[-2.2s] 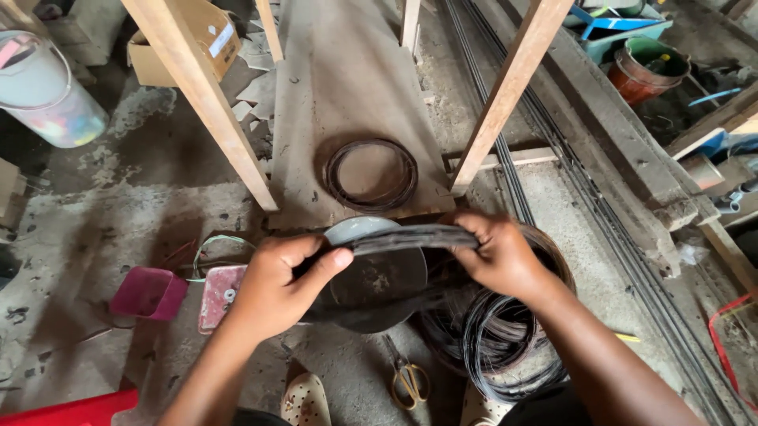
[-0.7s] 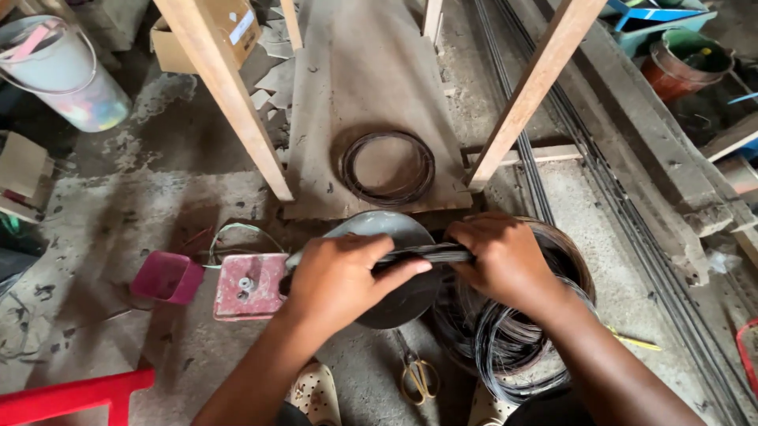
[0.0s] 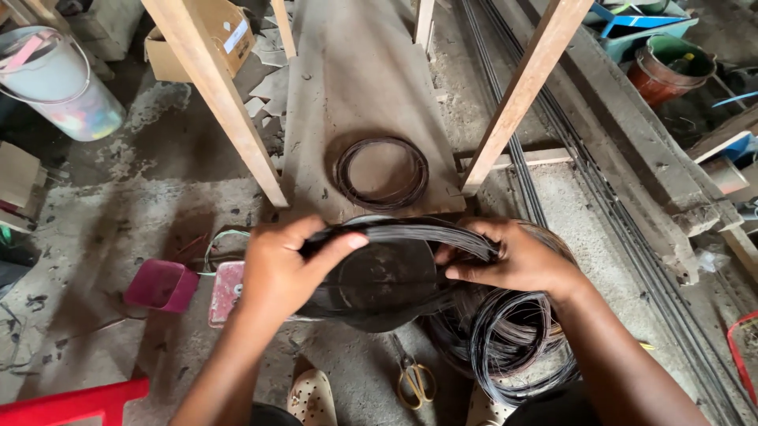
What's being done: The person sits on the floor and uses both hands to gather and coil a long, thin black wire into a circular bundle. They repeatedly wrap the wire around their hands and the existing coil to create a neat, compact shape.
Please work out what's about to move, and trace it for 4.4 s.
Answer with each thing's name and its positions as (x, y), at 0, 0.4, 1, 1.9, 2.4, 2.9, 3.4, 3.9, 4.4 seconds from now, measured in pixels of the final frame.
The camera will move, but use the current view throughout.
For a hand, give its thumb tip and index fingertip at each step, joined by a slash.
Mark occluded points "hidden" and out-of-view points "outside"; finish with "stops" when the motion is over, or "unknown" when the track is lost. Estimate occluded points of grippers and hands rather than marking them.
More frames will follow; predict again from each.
large coil of thin black wire: (391, 270) (391, 265) (390, 283) (361, 263) (358, 239) (358, 228) (364, 240) (336, 228) (322, 214)
left hand: (356, 242)/(327, 241) (352, 268)/(324, 234) (412, 276)/(388, 254) (356, 247)/(333, 218) (311, 222)/(285, 230) (274, 210)/(261, 224) (291, 209)/(281, 225) (211, 193)/(219, 222) (176, 188)/(188, 222)
right hand: (443, 282)/(444, 259) (447, 251)/(459, 233) (443, 259)/(435, 253) (489, 169)/(476, 173) (492, 194)/(496, 173) (476, 157)/(449, 149) (425, 213)/(423, 199) (598, 87)/(599, 102) (540, 117)/(529, 114)

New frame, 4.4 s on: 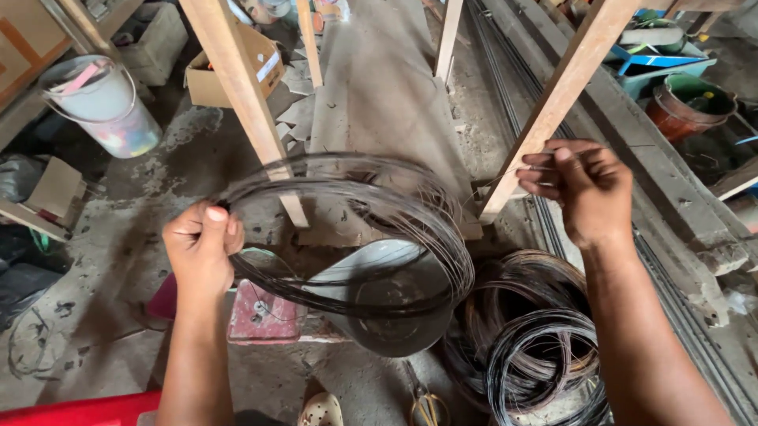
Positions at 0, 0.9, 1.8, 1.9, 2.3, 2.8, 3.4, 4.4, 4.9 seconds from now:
large coil of thin black wire: (348, 237) (296, 199) (374, 256) (380, 254) (380, 262) (369, 257) (367, 262) (373, 243) (381, 253)
left hand: (218, 207)/(223, 239) (147, 204)/(177, 233) (314, 217)/(294, 254) (324, 222)/(300, 256) (331, 228)/(301, 259) (281, 217)/(262, 259) (286, 215)/(261, 255) (280, 212)/(265, 255) (292, 213)/(286, 253)
right hand: (560, 152)/(550, 150) (548, 201)/(564, 184) (476, 239)/(482, 194) (510, 218)/(528, 181) (572, 209)/(538, 168) (513, 222)/(508, 200) (590, 209)/(580, 216) (472, 285)/(503, 139) (449, 269)/(448, 231)

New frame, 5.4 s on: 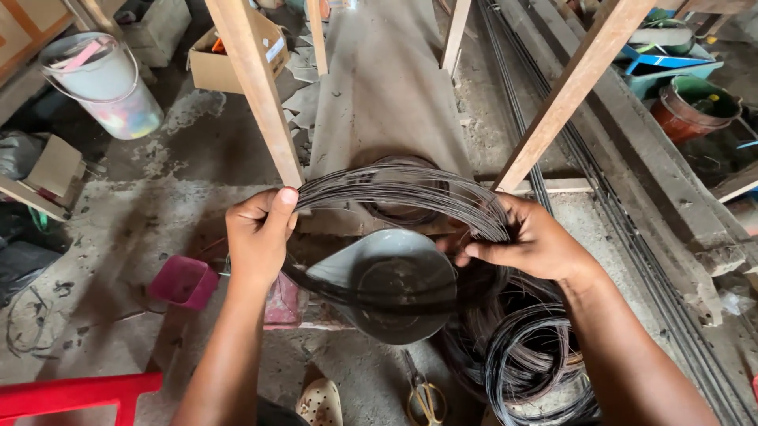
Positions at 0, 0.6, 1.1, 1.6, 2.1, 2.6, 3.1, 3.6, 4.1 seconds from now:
large coil of thin black wire: (396, 239) (395, 233) (404, 245) (413, 258) (412, 279) (420, 275) stops
left hand: (293, 190)/(292, 232) (286, 176)/(297, 215) (353, 234)/(338, 214) (398, 234)/(386, 225) (399, 268)/(405, 225) (430, 267)/(429, 233) (433, 263)/(418, 235) (420, 255)/(416, 224) (452, 294)/(418, 264)
right hand: (460, 259)/(462, 240) (452, 250)/(462, 201) (453, 243)/(462, 213) (439, 251)/(450, 230) (437, 270)/(435, 234) (429, 267)/(435, 235) (434, 269)/(432, 235) (438, 266)/(440, 239) (441, 269)/(444, 241)

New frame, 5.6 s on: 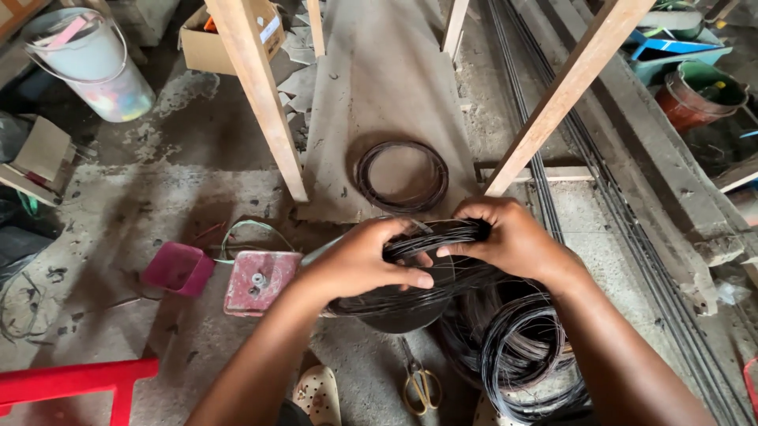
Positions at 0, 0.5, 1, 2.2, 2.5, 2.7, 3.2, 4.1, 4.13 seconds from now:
large coil of thin black wire: (420, 267) (426, 272) (427, 281) (424, 286) (426, 282) (416, 273) (412, 263) (405, 256) (404, 256)
left hand: (436, 283)/(432, 242) (422, 282)/(432, 255) (425, 279)/(428, 248) (438, 260)/(428, 243) (431, 254)/(412, 254) (420, 240)/(402, 240) (399, 223)/(398, 229) stops
right hand: (443, 259)/(450, 232) (453, 251)/(460, 227) (454, 271)/(450, 222) (415, 290)/(421, 235) (440, 248)/(435, 235) (466, 250)/(461, 244) (458, 258)/(463, 248) (406, 273)/(424, 263) (411, 283)/(427, 274)

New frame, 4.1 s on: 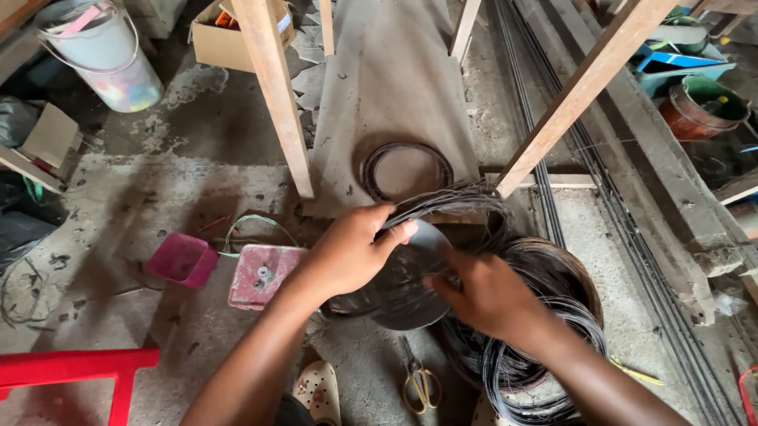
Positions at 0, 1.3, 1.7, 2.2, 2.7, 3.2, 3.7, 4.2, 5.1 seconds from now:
large coil of thin black wire: (417, 251) (420, 272) (422, 264) (428, 261) (423, 275) (432, 279) (430, 282) (425, 269) (406, 256)
left hand: (413, 222)/(410, 227) (417, 249)/(413, 243) (416, 234)/(414, 238) (422, 242)/(417, 235) (428, 244)/(421, 247) (437, 248)/(431, 252) (433, 248)/(428, 257) (434, 248)/(427, 244) (416, 252)/(399, 205)
right hand: (423, 278)/(437, 270) (460, 206)/(462, 190) (464, 231)/(473, 235) (476, 223)/(480, 201) (458, 253)/(449, 226) (473, 245)/(467, 219) (470, 225)/(459, 210) (464, 262)/(464, 205) (514, 227)/(506, 194)

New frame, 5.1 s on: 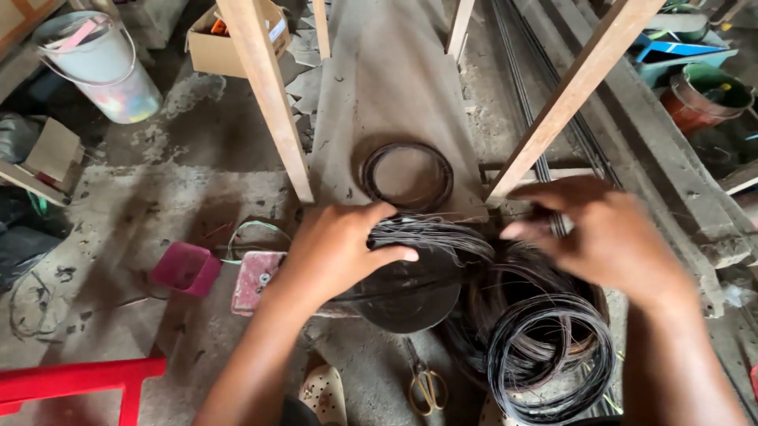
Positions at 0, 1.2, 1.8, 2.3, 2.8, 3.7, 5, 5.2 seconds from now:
large coil of thin black wire: (403, 260) (400, 221) (418, 208) (426, 222) (427, 276) (415, 274) (464, 242) (424, 255)
left hand: (412, 256)/(394, 209) (328, 193)/(315, 169) (310, 166)/(319, 166) (335, 198)/(256, 107) (447, 259)/(453, 240) (446, 241)/(436, 230) (460, 221)/(440, 229) (451, 231)/(438, 226)
right hand: (510, 228)/(502, 195) (508, 222)/(508, 235) (551, 224)/(546, 235) (541, 235)/(533, 252) (468, 267)/(479, 256) (515, 240)/(515, 239) (441, 233)/(443, 238) (462, 310)/(473, 312)

